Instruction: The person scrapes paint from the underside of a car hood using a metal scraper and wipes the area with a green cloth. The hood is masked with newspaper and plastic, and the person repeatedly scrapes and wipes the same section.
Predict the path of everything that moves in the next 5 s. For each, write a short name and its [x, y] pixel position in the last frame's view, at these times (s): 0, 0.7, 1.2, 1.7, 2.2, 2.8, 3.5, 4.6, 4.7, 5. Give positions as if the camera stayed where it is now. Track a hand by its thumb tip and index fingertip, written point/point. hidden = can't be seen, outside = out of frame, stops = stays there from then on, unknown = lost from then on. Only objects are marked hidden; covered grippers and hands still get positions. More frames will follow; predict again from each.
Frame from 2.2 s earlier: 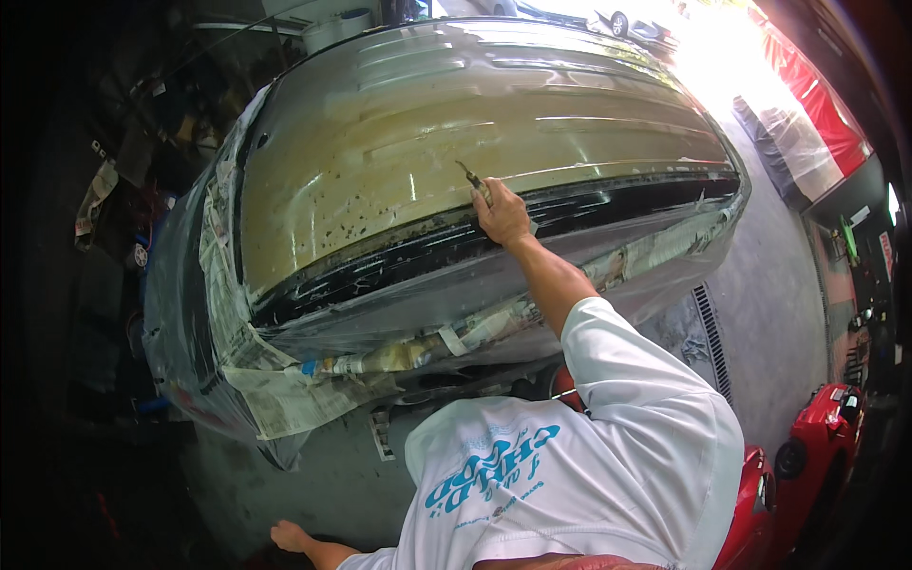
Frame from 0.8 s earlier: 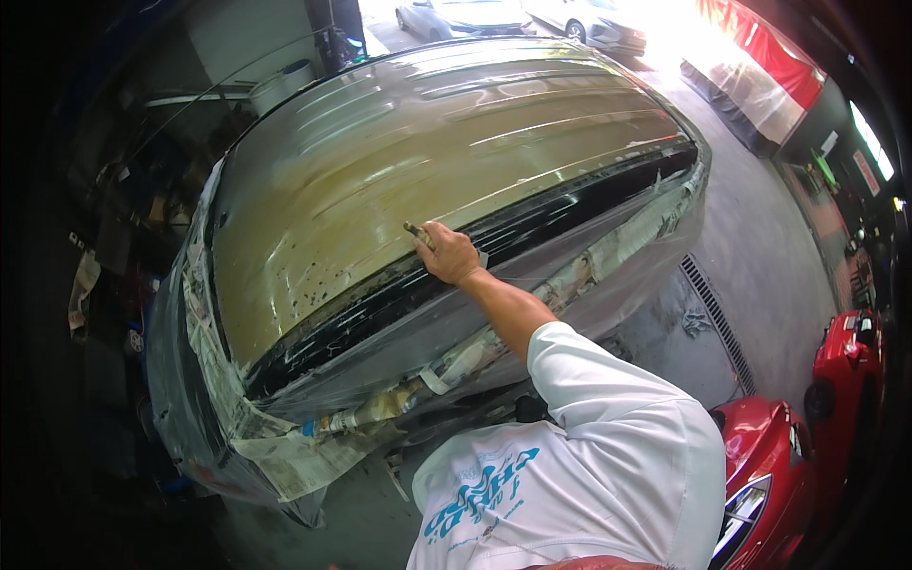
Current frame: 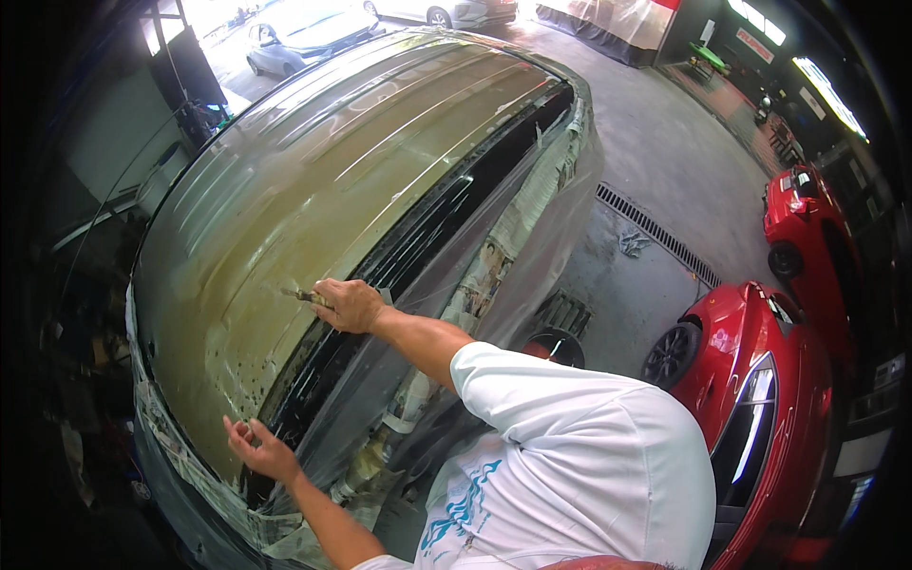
metal scraper with wooden handle: [308, 296] [305, 301] [393, 300] [500, 156] [445, 165] [433, 162] [452, 136] [428, 162] stops
left hand: [248, 422]/[224, 416] [288, 376]/[272, 372] [257, 384]/[249, 382] [271, 401]/[263, 398] [285, 401]/[278, 404] [281, 393]/[275, 397] [288, 370]/[281, 379] [280, 392]/[273, 398] stops
right hand: [316, 308]/[318, 290] [316, 312]/[318, 294] [401, 321]/[399, 301] [485, 166]/[502, 143] [445, 175]/[452, 159] [441, 176]/[446, 161] [449, 155]/[458, 138] [440, 176]/[445, 162] stops

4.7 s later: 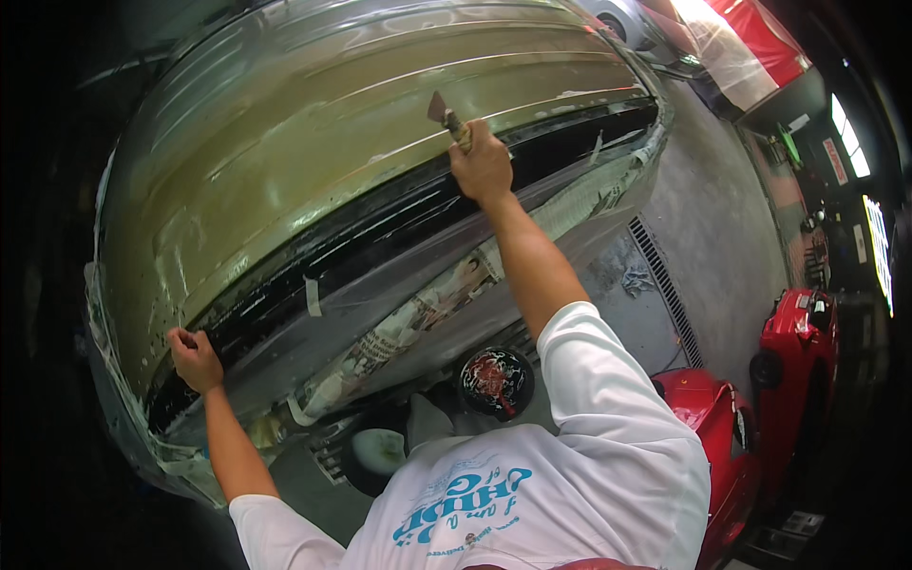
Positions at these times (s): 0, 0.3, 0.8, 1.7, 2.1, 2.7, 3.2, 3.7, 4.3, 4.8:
metal scraper with wooden handle: [450, 121] [451, 122] [449, 123] [455, 125] [467, 122] [455, 122] [445, 123] [472, 130] [527, 96] [505, 98]
left hand: [194, 330]/[186, 335] [194, 329]/[187, 333] [193, 330]/[186, 333] [197, 327]/[190, 333] [197, 330]/[191, 338] [198, 329]/[195, 339] [194, 322]/[193, 333] [355, 197]/[343, 211] [352, 202]/[344, 211] [336, 196]/[323, 207]
right hand: [454, 147]/[469, 131] [455, 146]/[470, 131] [454, 146]/[468, 131] [458, 145]/[472, 130] [463, 146]/[479, 131] [469, 141]/[482, 127] [450, 146]/[463, 130] [471, 149]/[481, 133] [527, 111]/[539, 99] [510, 114]/[520, 105]

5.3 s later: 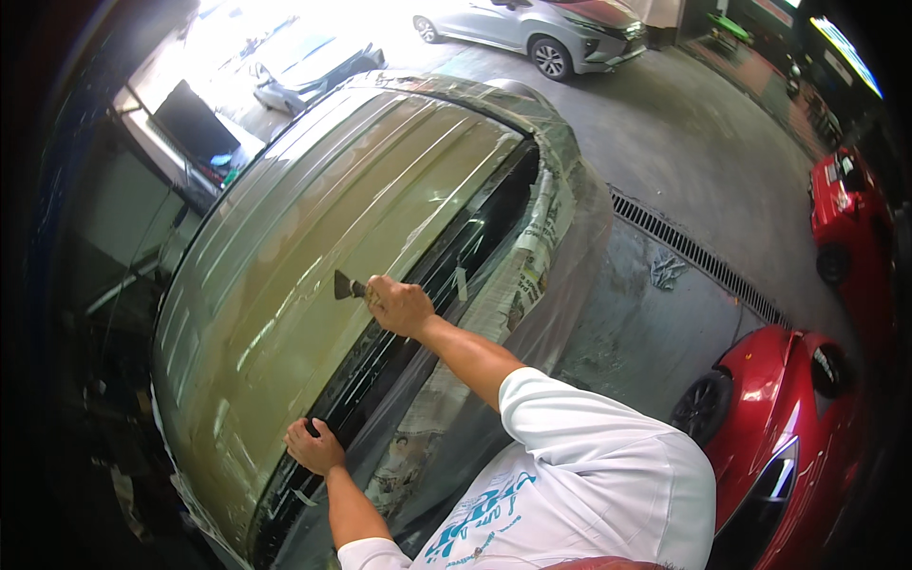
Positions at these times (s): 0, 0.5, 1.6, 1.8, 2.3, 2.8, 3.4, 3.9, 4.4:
metal scraper with wooden handle: [356, 289] [424, 230] [462, 230] [454, 234] [449, 239] [443, 242] [424, 267] [421, 264] [418, 252]
right hand: [371, 303]/[374, 286] [410, 252]/[418, 238] [465, 238]/[469, 225] [459, 238]/[469, 227] [454, 239]/[466, 229] [449, 242]/[460, 231] [431, 266]/[440, 253] [427, 262]/[437, 248] [423, 254]/[431, 239]

